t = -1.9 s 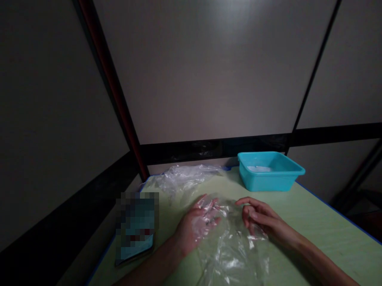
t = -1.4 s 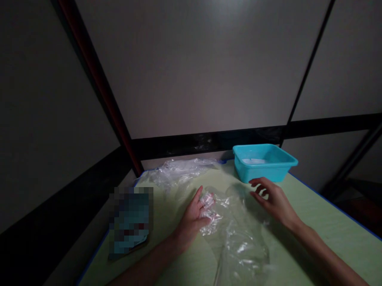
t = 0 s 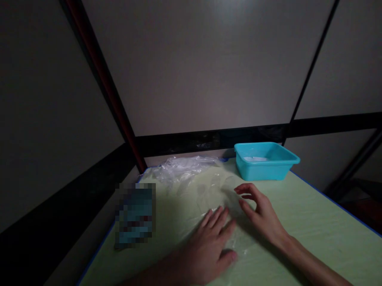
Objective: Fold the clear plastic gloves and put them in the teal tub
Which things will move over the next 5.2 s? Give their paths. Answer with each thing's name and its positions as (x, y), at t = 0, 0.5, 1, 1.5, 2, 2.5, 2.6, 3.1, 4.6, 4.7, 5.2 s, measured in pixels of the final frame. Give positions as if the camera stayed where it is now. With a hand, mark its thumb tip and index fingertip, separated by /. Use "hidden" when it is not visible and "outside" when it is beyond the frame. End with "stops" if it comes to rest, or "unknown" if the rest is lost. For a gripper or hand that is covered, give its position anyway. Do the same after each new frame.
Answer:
clear plastic glove: (230, 230) (242, 241) (244, 235) (237, 239) (232, 233) (230, 228) (231, 230) (230, 230) (230, 225) (230, 225) (235, 228)
left hand: (235, 258)/(239, 222) outside/(262, 260) outside/(251, 272) (223, 237)/(227, 207) (213, 228)/(216, 199) (212, 216)/(204, 191) (217, 219)/(211, 193) (220, 230)/(217, 201) (219, 231)/(210, 197) (218, 230)/(209, 196) (248, 233)/(237, 202)
right hand: (241, 200)/(236, 193) (228, 218)/(217, 207) (243, 193)/(237, 187) (231, 209)/(224, 192) (234, 203)/(230, 186) (239, 196)/(237, 181) (237, 197)/(233, 182) (232, 204)/(232, 185) (246, 224)/(243, 197) unknown

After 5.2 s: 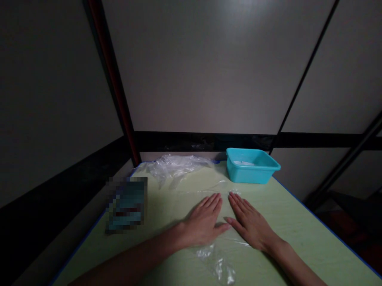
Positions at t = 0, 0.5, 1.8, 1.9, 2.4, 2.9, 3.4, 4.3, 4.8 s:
clear plastic glove: (220, 222) (220, 218) (221, 220) (220, 220) (214, 213) (212, 212) (229, 210) (218, 235) (214, 235)
left hand: (230, 226)/(224, 200) (204, 225)/(203, 198) (199, 212)/(203, 200) (199, 209)/(202, 204) (201, 210)/(201, 211) (191, 227)/(191, 227) (201, 207)/(215, 184) (193, 199)/(196, 190) (191, 195)/(192, 186)
right hand: (229, 220)/(229, 196) (239, 211)/(239, 189) outside/(233, 275) (245, 280)/(235, 276) (227, 202)/(226, 201) (229, 204)/(228, 197) (281, 161)/(274, 151) (234, 188)/(229, 184) (230, 221)/(213, 203)

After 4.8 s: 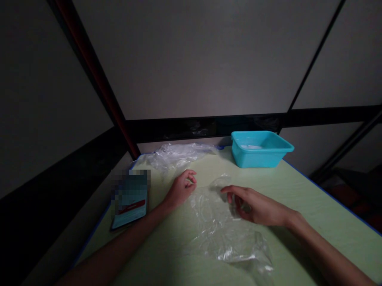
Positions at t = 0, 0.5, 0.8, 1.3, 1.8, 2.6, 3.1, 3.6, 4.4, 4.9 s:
clear plastic glove: (224, 224) (225, 211) (228, 212) (227, 207) (228, 207) (223, 206) (227, 207) (230, 208) (224, 203) (226, 205)
left hand: (196, 185)/(196, 176) (190, 179)/(192, 174) (210, 203)/(217, 190) (215, 211)/(218, 190) (215, 212)/(218, 190) (214, 212)/(218, 191) (209, 213)/(213, 189) (255, 208)/(250, 187) (209, 216)/(210, 192) (211, 214)/(208, 187)
right hand: (241, 210)/(222, 193) (260, 172)/(254, 167) (239, 183)/(236, 182) (245, 196)/(241, 186) (251, 213)/(235, 192) (235, 192)/(230, 176) (250, 216)/(247, 190) (251, 212)/(246, 190) (242, 227)/(244, 196) (244, 236)/(245, 200)

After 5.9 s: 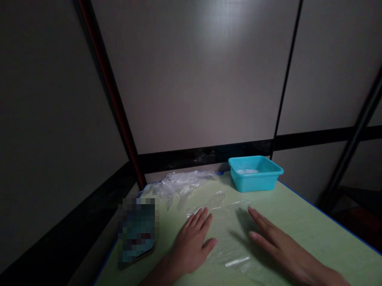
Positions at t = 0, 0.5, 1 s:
left hand: (214, 240)/(213, 215) (215, 243)/(213, 215) (213, 229)/(208, 207)
right hand: (249, 235)/(245, 208) (216, 212)/(214, 194) (220, 205)/(215, 193)

